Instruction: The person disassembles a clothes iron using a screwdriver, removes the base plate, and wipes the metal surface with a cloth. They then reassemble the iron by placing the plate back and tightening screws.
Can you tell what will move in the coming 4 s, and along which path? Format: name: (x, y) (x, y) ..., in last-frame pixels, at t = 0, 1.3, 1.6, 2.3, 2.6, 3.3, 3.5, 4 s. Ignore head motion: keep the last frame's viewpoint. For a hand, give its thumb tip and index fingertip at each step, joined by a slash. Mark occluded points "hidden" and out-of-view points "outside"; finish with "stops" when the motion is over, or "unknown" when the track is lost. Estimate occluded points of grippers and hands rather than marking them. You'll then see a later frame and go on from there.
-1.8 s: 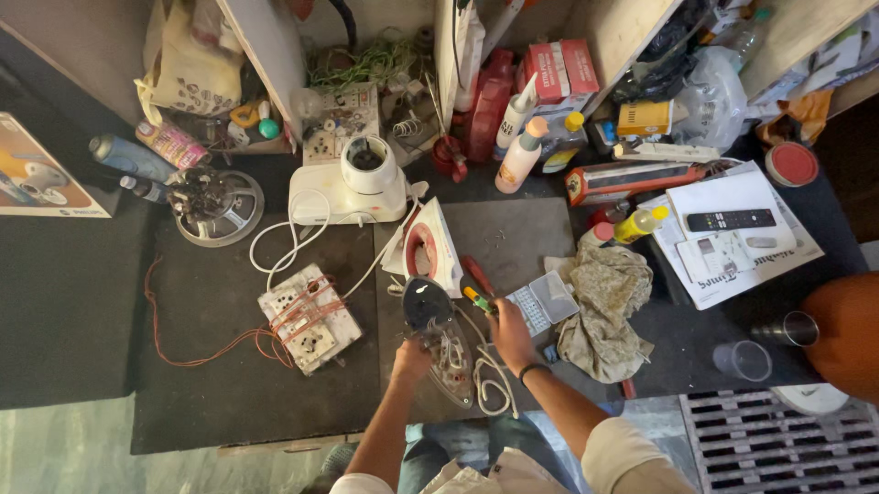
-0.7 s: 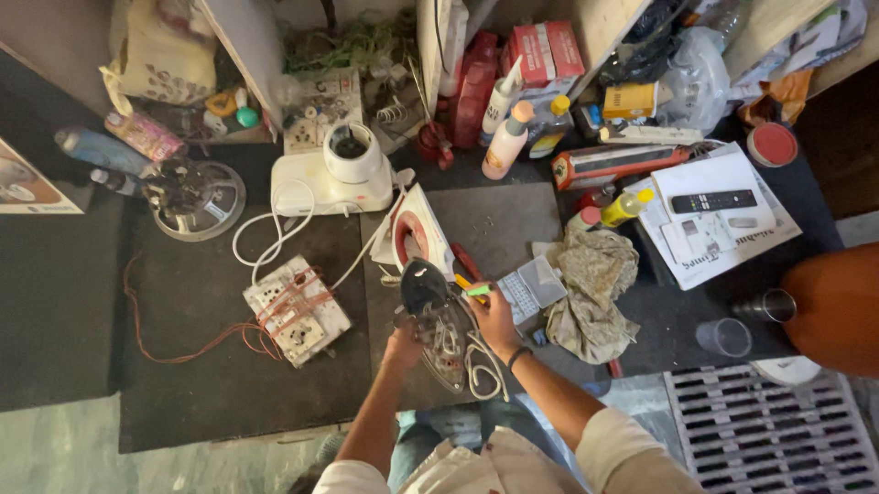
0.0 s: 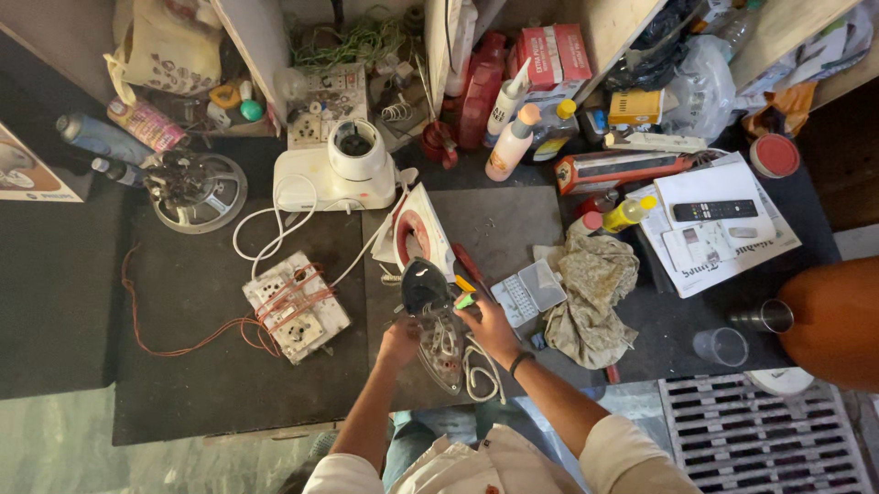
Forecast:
green-handled screwdriver: (464, 302) (452, 309) (449, 311) stops
left hand: (418, 328)/(419, 317) (431, 329)/(432, 312) (434, 320)/(439, 307) (434, 324)/(440, 311) (440, 328)/(443, 320) (435, 326)/(440, 310) stops
right hand: (455, 312)/(459, 302) (446, 317)/(450, 302) (443, 320)/(446, 307) (436, 328)/(439, 316) stops

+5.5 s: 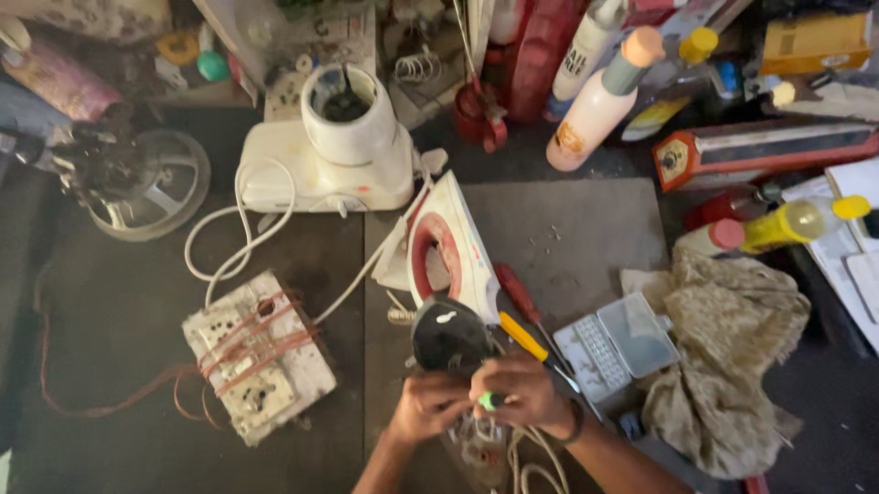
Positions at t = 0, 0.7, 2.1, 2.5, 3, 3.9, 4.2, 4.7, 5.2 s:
green-handled screwdriver: (488, 401) (497, 371) (491, 366) (495, 370) (483, 377) (491, 385) (493, 391) (481, 428) hidden
metal iron soleplate with wiring: (481, 443) (484, 432) (485, 424) (480, 423) (480, 431) stops
left hand: (472, 403)/(471, 392) (475, 388)/(472, 374) (470, 375)/(474, 367) (468, 383)/(474, 377) (469, 382)/(477, 367) (476, 392)/(477, 380) (478, 392)/(470, 384) (475, 415)/(483, 377) (469, 430)/(478, 383)
right hand: (470, 411)/(479, 394) (485, 398)/(480, 377) (476, 383)/(477, 374) (477, 389)/(480, 380) (473, 404)/(471, 387) (479, 406)/(476, 394) (480, 413)/(480, 403) (491, 386)/(493, 411) (488, 369)/(510, 398)

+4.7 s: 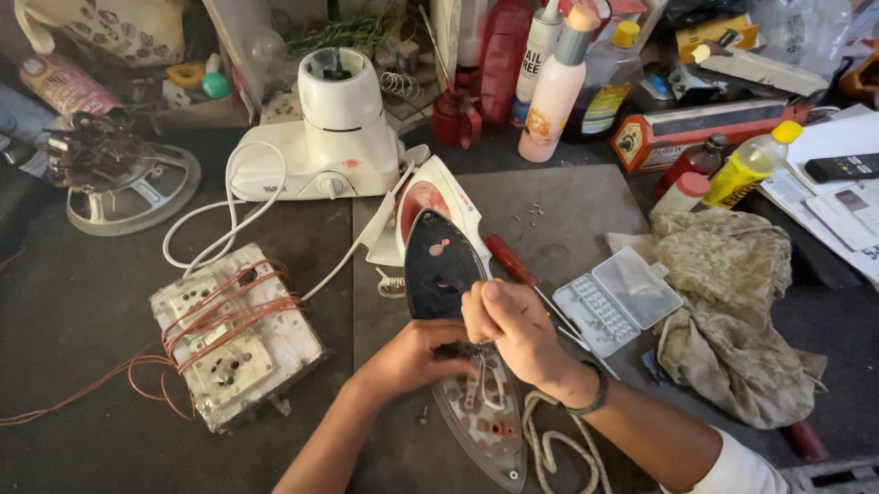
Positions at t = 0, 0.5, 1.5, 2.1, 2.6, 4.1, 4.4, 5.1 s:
green-handled screwdriver: (483, 340) hidden hidden hidden hidden (469, 284) (510, 264) (501, 283)
metal iron soleplate with wiring: (481, 409) (473, 401) (478, 406) (474, 409) (469, 412) (452, 419) stops
left hand: (475, 376)/(480, 339) (469, 391)/(476, 345) (468, 375)/(475, 342) (466, 376)/(475, 352) (465, 377)/(473, 350) (441, 364)/(453, 339) (413, 315)/(393, 311) (421, 300)/(403, 282)
right hand: (491, 285)/(494, 329) (487, 278)/(510, 322) (475, 264)/(490, 311) (459, 287)/(493, 329) (473, 293)/(509, 322) (468, 284)/(458, 279) (493, 272)/(483, 254) (468, 284)/(492, 255)

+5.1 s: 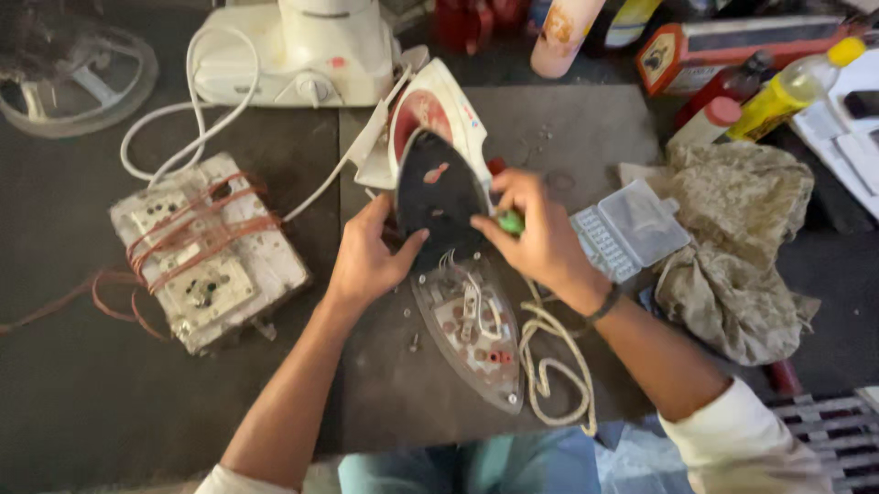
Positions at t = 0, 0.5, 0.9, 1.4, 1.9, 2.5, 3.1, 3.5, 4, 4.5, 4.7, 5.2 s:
green-handled screwdriver: (511, 222) (496, 270) (497, 271) (488, 267) (488, 269) (490, 272) (492, 275) (494, 276) (495, 273) (478, 285) stops
black iron cover plate: (439, 196) (424, 209) (422, 209) (442, 202) (443, 196) (443, 196) (439, 194) (443, 194) (444, 195) (437, 194) stops
left hand: (423, 236)/(404, 216) (412, 242)/(407, 213) (413, 243)/(399, 212) (432, 287)/(446, 276) (437, 278)/(446, 276) (443, 283)/(464, 277) (441, 283)/(458, 268) (438, 286)/(455, 273) (422, 292)/(433, 280) (423, 305)/(421, 290) stops
right hand: (475, 221)/(504, 192) (479, 284)/(469, 273) (472, 285)/(467, 271) (466, 283)/(464, 274) (465, 283)/(462, 273) (469, 286)/(467, 277) (468, 288)/(470, 278) (468, 289)/(469, 279) (466, 287)/(463, 276) (452, 296)/(447, 283) stops

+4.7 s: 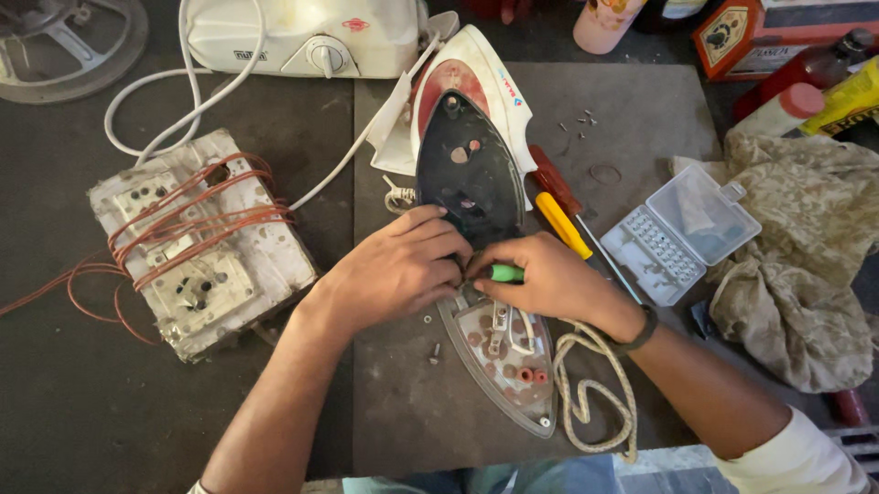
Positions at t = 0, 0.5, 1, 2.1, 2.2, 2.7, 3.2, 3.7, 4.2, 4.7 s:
green-handled screwdriver: (507, 274) (505, 274) (505, 275) (504, 276) (504, 276) (519, 268) (527, 261) (522, 273) (528, 271) (531, 260)
left hand: (451, 303)/(451, 284) (453, 300)/(452, 283) (452, 303)/(451, 286) (448, 291)/(452, 282) (451, 291)/(454, 284) (446, 298)/(453, 280) (457, 302)/(458, 282) (453, 287)/(476, 268) (463, 289)/(474, 273) (491, 281)/(489, 271)
right hand: (480, 288)/(471, 274) (478, 290)/(470, 281) (479, 290)/(470, 278) (480, 291)/(471, 280) (480, 291)/(471, 280) (486, 281)/(478, 263) (501, 273)/(492, 257) (503, 286)/(490, 273) (506, 287)/(492, 275) (512, 276)/(503, 263)

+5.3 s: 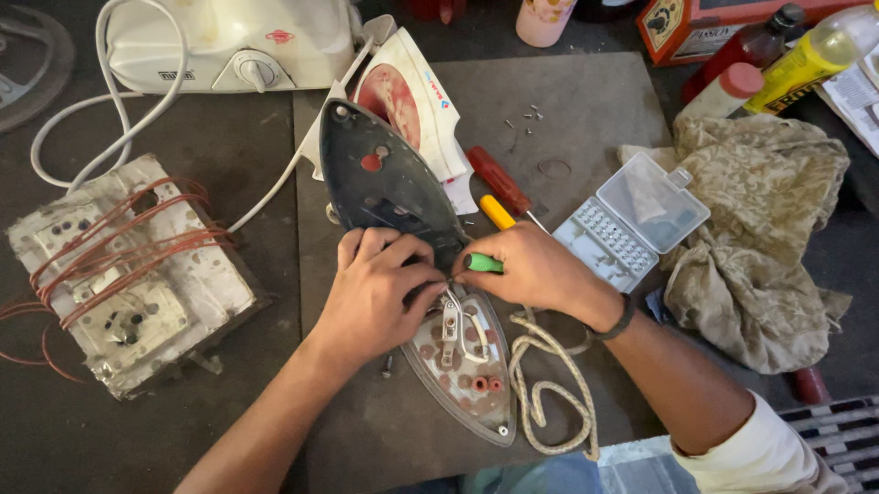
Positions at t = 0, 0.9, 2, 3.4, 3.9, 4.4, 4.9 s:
green-handled screwdriver: (483, 263) (490, 269) (579, 231) (603, 186) (445, 320) (437, 287) (462, 309)
black iron cover plate: (385, 178) (379, 179) (380, 177) (387, 182) (414, 187) stops
left hand: (441, 293)/(439, 285) (440, 297)/(435, 287) (434, 299)/(433, 289) (358, 233)/(344, 211) (384, 225)/(357, 189) stops
right hand: (463, 280)/(457, 272) (468, 284)/(462, 271) (591, 183)/(531, 184) (586, 213)/(576, 237) (433, 320)/(423, 298) (440, 290)/(418, 282) (454, 319)/(428, 304)

